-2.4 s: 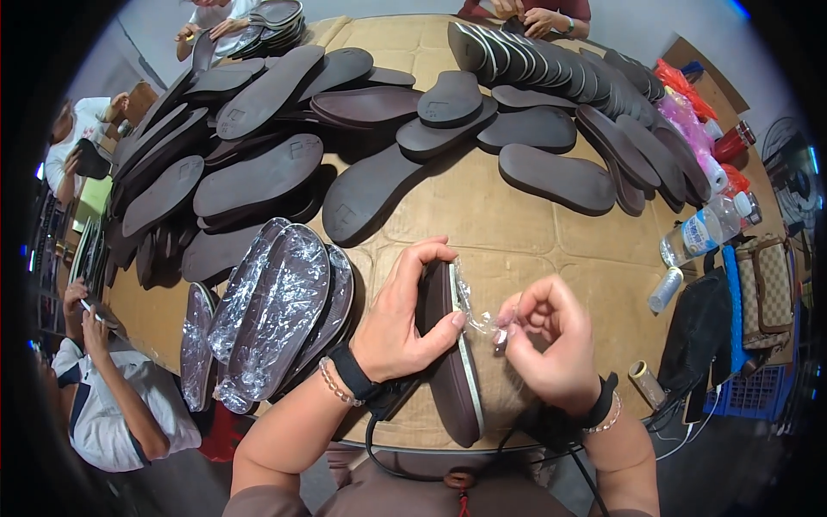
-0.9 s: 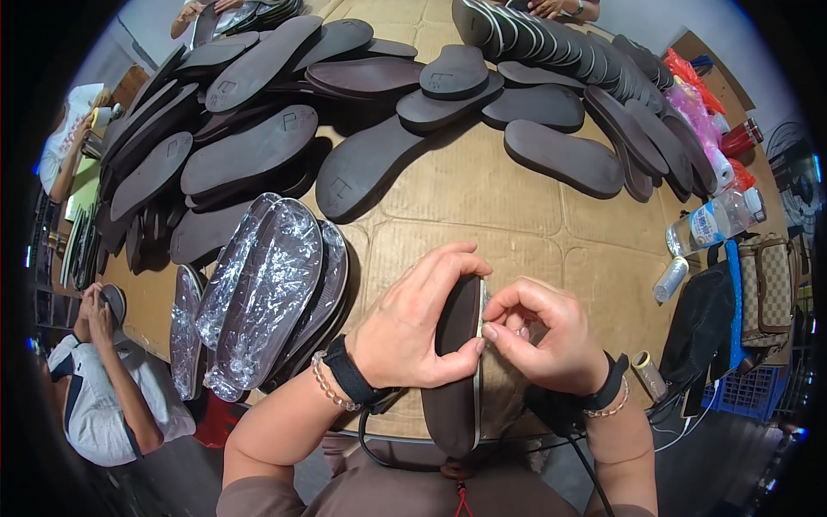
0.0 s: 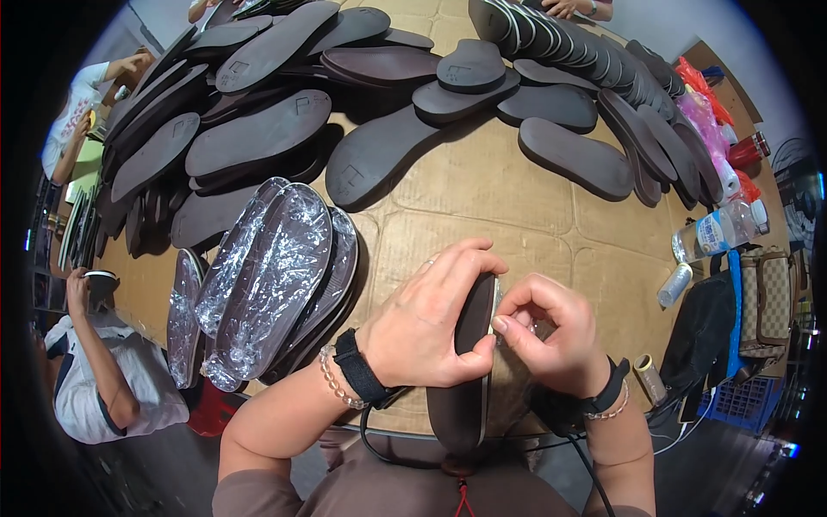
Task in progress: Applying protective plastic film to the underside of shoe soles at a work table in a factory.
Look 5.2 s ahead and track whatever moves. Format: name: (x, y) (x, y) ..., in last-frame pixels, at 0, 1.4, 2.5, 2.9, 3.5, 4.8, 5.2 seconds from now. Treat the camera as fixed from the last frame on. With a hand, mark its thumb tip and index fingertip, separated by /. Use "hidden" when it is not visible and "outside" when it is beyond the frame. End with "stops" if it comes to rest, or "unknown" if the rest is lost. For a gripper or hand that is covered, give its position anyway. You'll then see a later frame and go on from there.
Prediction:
clear plastic film piece: (499, 330) (484, 327) (491, 318) (489, 321) (493, 331) (500, 352) (501, 360)
left hand: (482, 338)/(497, 265) (468, 297)/(474, 266) (469, 315)/(479, 256) (466, 298)/(477, 255) (462, 317)/(478, 255) (471, 307)/(479, 256) (473, 337)/(483, 256)
right hand: (499, 320)/(507, 314) (486, 306)/(492, 302) (494, 322)/(509, 323) (489, 320)/(502, 320) (490, 321)/(502, 317) (491, 322)/(498, 310) (493, 322)/(499, 307)

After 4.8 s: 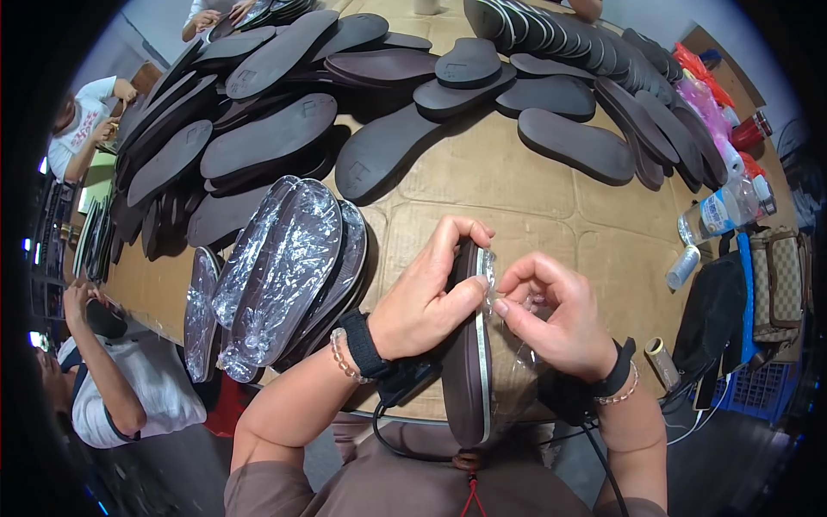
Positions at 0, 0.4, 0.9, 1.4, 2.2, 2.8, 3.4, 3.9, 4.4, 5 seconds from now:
dark brown shoe sole with white rim: (468, 349) (465, 352) (468, 353) (471, 354) (472, 353) (542, 249) (532, 282) (526, 282) (531, 279) (533, 284)
clear plastic film piece: (507, 333) (508, 342) (509, 340) (513, 344) (516, 343) (537, 237) (527, 267) (511, 272) (513, 269) (506, 290)
left hand: (476, 290)/(482, 241) (479, 320)/(487, 241) (482, 279)/(479, 235) (481, 313)/(487, 246) (483, 301)/(486, 250) (466, 275)/(469, 220) (468, 246)/(464, 233) (478, 326)/(486, 242) stops
right hand: (496, 305)/(504, 292) (499, 305)/(504, 289) (497, 304)/(504, 284) (500, 303)/(505, 277) (500, 305)/(505, 272) (565, 293)/(563, 278) (508, 303)/(508, 290) (507, 309)/(515, 304) (492, 296)/(505, 294) (498, 292)/(499, 281)

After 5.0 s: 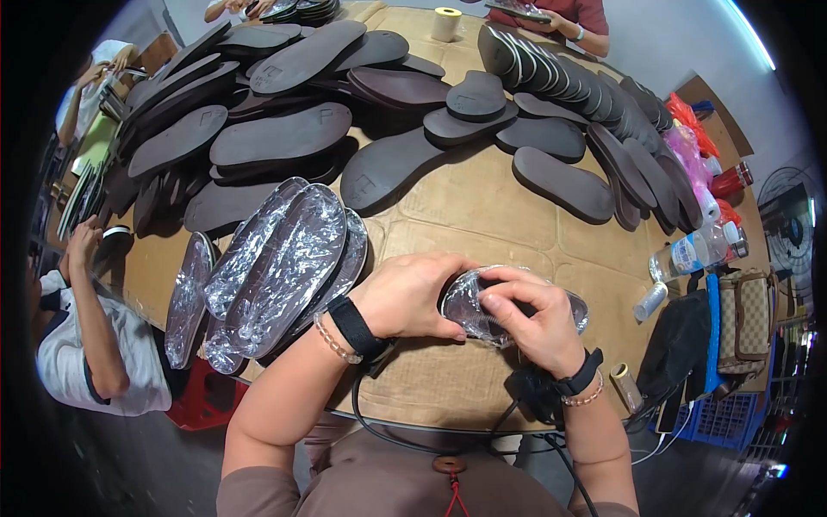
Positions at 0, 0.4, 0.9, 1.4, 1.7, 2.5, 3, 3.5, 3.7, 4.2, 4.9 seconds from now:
clear plastic film piece: (488, 308) (495, 305) (491, 307) (495, 306) (497, 303) (496, 307) (510, 298) (505, 286) (516, 285) (493, 290) (515, 310)
left hand: (459, 334)/(473, 266) (459, 337)/(469, 271) (463, 336)/(473, 273) (459, 338)/(473, 271) (462, 337)/(474, 274) (481, 312)/(470, 308) (497, 291)/(490, 292) (498, 253)/(492, 233) (498, 281)/(486, 249) (470, 252)/(476, 237) (513, 305)/(531, 257)
right hand: (481, 309)/(482, 299) (486, 303)/(490, 301) (481, 304)/(486, 308) (484, 309)/(487, 298) (487, 306)/(483, 296) (489, 295)/(483, 291) (492, 315)/(487, 299) (503, 321)/(496, 313) (499, 331)/(493, 323) (487, 328)/(491, 320) (517, 307)/(515, 311)

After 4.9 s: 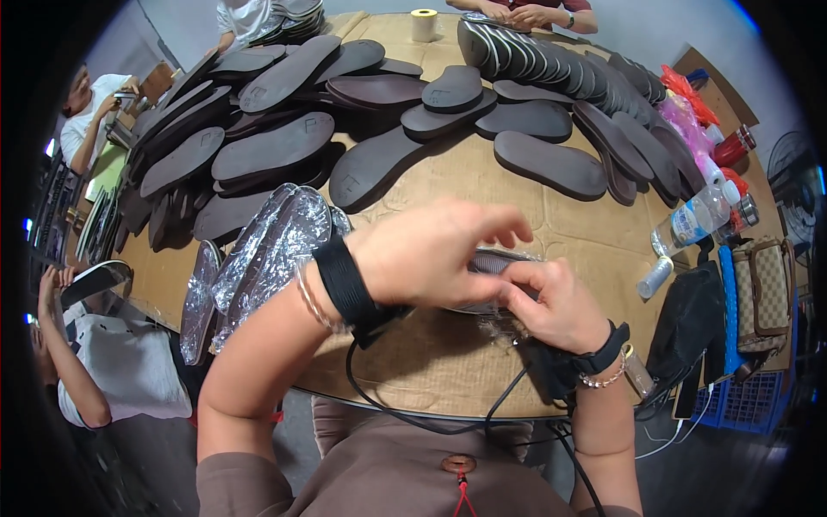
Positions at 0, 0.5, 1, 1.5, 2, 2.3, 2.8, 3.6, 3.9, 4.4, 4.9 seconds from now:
clear plastic film piece: (498, 291) (491, 286) (492, 280) (500, 274) (490, 280) (494, 279) (491, 278) (486, 272) (485, 277) (489, 274) (495, 276)
left hand: (492, 285)/(508, 236) (469, 283)/(464, 273) (486, 285)/(479, 273) (488, 267)/(470, 262) (494, 270)/(477, 260) (493, 269)/(480, 257) (490, 260)/(480, 256) (493, 253)/(479, 259) (496, 254)/(480, 269) (492, 285)/(479, 283) (482, 281)/(473, 285)
right hand: (500, 287)/(502, 293) (506, 281)/(506, 285) (499, 275)/(505, 274) (470, 362)/(488, 323) (488, 317)/(500, 307) (501, 296)/(508, 291) (503, 279)/(498, 272) (484, 286)/(481, 278) (485, 281)/(481, 270) (494, 270)/(504, 262) (497, 275)/(503, 268)

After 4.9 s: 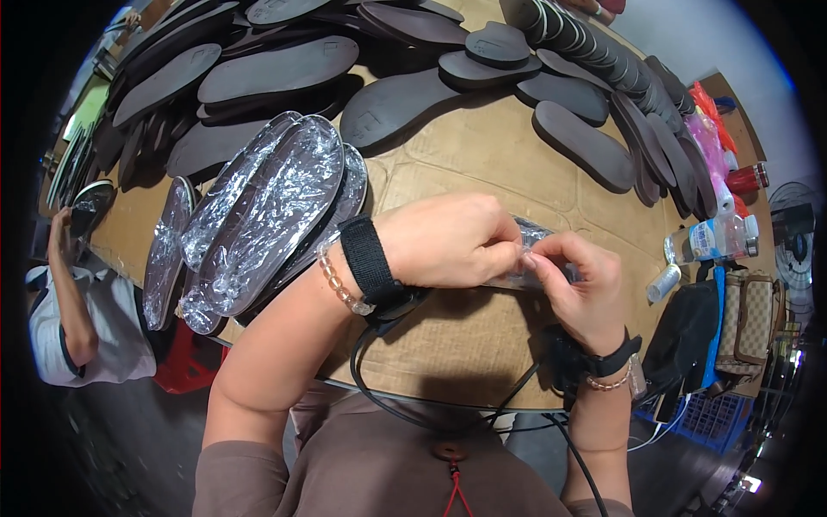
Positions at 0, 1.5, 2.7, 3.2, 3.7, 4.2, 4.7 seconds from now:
clear plastic film piece: (527, 256) (533, 243) (515, 239) (527, 235) (530, 230) (518, 213) (492, 215)
left hand: (514, 260)/(499, 261) (481, 221)/(454, 250) (476, 236)/(471, 241) (466, 257)/(453, 256) (458, 259)/(450, 255) (462, 248)/(470, 237) (459, 200)/(482, 159)
right hand: (530, 256)/(537, 249) (606, 214)/(591, 266) (577, 232)/(575, 251) (594, 226)/(581, 234) (602, 213)/(600, 191) (558, 238)/(597, 192) (490, 253)/(503, 245)

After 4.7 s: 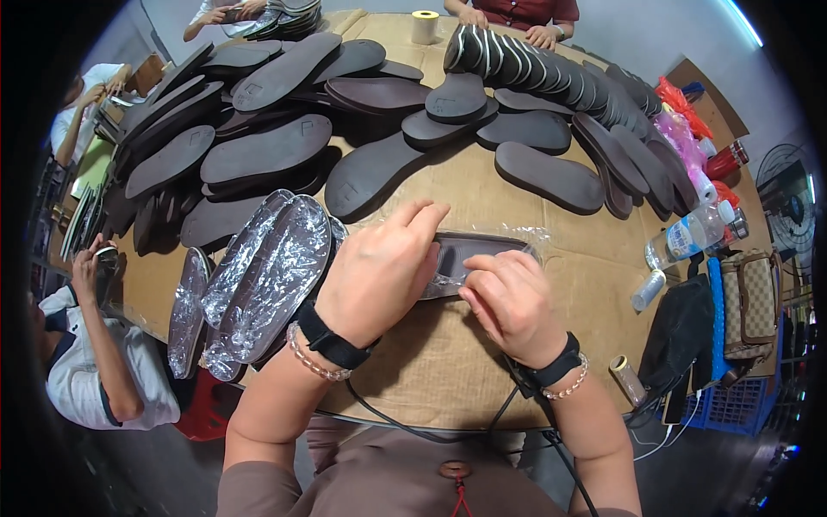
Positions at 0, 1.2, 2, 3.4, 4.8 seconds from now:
clear plastic film piece: (459, 261) (440, 261) (444, 254) (491, 260) (475, 263)
left hand: (428, 252)/(442, 214) (399, 220)/(402, 203) (414, 231)/(422, 215) (425, 303)/(457, 273) (428, 303)/(459, 264)
right hand: (462, 294)/(472, 285) (442, 276)/(467, 274) (436, 260)/(464, 251) (542, 238)/(542, 238) (534, 269)/(544, 271)

